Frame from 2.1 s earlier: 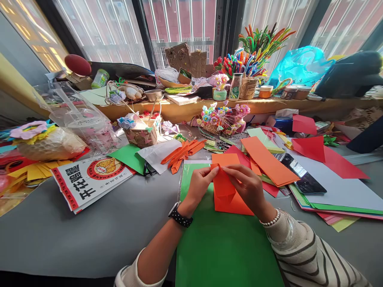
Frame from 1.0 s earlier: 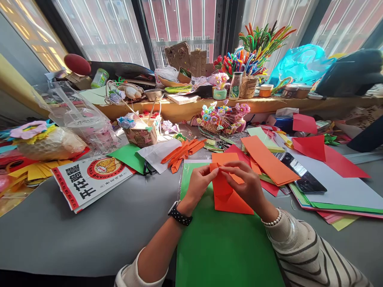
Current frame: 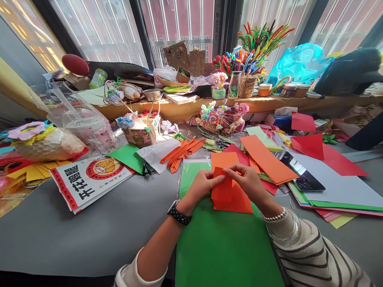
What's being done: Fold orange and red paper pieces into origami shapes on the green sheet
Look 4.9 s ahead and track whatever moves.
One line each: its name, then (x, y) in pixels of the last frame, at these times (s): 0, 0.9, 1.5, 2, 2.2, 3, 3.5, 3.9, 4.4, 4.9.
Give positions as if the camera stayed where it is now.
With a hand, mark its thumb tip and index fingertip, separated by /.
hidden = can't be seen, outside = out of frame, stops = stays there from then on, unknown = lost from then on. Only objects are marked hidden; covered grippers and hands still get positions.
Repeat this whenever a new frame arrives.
small folded orange paper: (223, 188) (223, 190) (219, 185) (222, 167) (221, 166) (214, 161) (214, 160) (214, 160) (216, 158) (219, 158)
left hand: (227, 177)/(226, 181) (228, 178)/(227, 182) (225, 175)/(222, 181) (217, 164)/(215, 161) (225, 173)/(221, 168) (220, 170)/(213, 161) (218, 168)/(208, 160) (217, 168)/(208, 160) (216, 167)/(207, 159) (219, 170)/(209, 159)
right hand: (225, 169)/(225, 175) (224, 169)/(232, 181) (223, 170)/(230, 180) (236, 161)/(236, 166) (236, 161)/(238, 168) (225, 170)/(229, 175) (223, 175)/(221, 171) (231, 171)/(221, 166) (226, 173)/(219, 174) (224, 174)/(222, 176)

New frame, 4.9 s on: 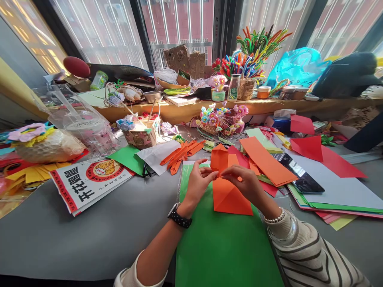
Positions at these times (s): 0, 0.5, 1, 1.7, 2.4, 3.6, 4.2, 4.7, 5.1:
small folded orange paper: (219, 160) (219, 161) (219, 163) (215, 165) (215, 164) (212, 167) (208, 165) stops
left hand: (219, 172)/(208, 161) (222, 174)/(211, 163) (225, 178)/(214, 164) (226, 178)/(216, 166) (225, 176)/(215, 165) (225, 176)/(223, 174) (220, 171)/(216, 166) (215, 168)/(210, 162) (216, 169)/(211, 162)

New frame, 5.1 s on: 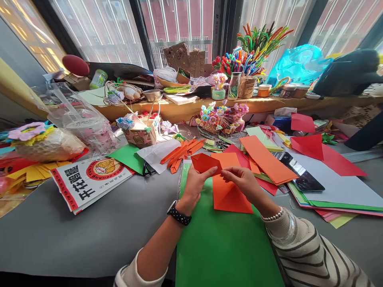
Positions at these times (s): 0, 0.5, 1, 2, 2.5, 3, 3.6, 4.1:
small folded orange paper: (205, 163) (212, 164) (220, 170) (222, 171) (224, 173) (222, 177) stops
left hand: (216, 167)/(211, 161) (213, 164)/(212, 158) (212, 166)/(213, 164) (212, 164)/(215, 171) (215, 170)/(219, 165) (217, 168)/(219, 171) stops
right hand: (222, 172)/(219, 174) (226, 170)/(226, 174) (228, 170)/(226, 170) (231, 169)/(224, 163) (232, 170)/(225, 165) (229, 173)/(221, 169) (228, 172)/(221, 172) (228, 168)/(224, 172)

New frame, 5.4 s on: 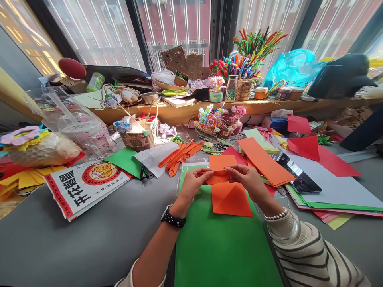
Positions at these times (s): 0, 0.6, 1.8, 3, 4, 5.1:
small folded orange paper: (218, 177) (216, 182) (217, 185) (220, 173) (219, 175) (218, 176)
left hand: (215, 172)/(214, 172) (218, 172)/(219, 178) (219, 176)/(221, 181) (211, 170)/(212, 165) (212, 172)/(214, 168) (210, 169)/(209, 170)
right hand: (227, 170)/(225, 171) (224, 175)/(224, 181) (224, 174)/(222, 179) (232, 166)/(231, 171) (228, 169)/(228, 172) (227, 170)/(226, 175)

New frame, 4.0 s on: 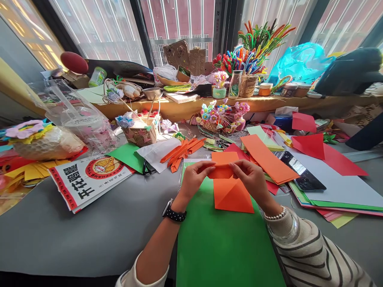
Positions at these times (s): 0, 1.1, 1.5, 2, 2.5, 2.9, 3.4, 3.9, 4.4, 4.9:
left hand: (214, 168)/(216, 164) (212, 165)/(211, 166) (212, 166)/(211, 167) (213, 166)/(212, 168) (218, 170)/(219, 171) (218, 170)/(219, 172) (216, 169)/(220, 171) (214, 166)/(216, 169) (216, 169)/(217, 172) (219, 173)/(220, 175)
right hand: (231, 165)/(230, 169) (229, 166)/(228, 171) (230, 165)/(229, 170) (230, 166)/(228, 170) (226, 170)/(224, 173) (225, 171)/(223, 174) (224, 170)/(227, 177) (226, 167)/(230, 175) (231, 164)/(232, 172) (233, 164)/(231, 172)

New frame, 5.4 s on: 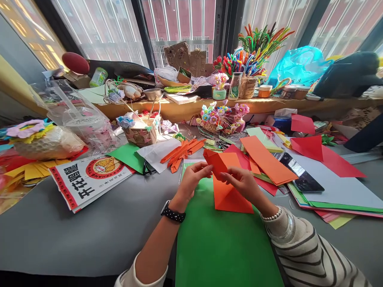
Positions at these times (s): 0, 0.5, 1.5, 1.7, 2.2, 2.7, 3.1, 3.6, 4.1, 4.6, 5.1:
small folded orange paper: (216, 163) (215, 168) (220, 171) (219, 172) (219, 174) (221, 176) (220, 172) (219, 173) stops
left hand: (214, 167)/(214, 168) (214, 169)/(212, 168) (216, 171)/(221, 166) (215, 167)/(219, 170) (217, 172)/(217, 173) (220, 176)/(221, 174) (215, 170)/(216, 169) (215, 172)/(215, 169) (219, 172)/(218, 172) stops
right hand: (222, 174)/(220, 179) (227, 169)/(226, 173) (231, 170)/(224, 167) (230, 171)/(222, 168) (227, 173)/(222, 169) (224, 175)/(222, 175) (228, 169)/(226, 175) (227, 171)/(224, 173) stops

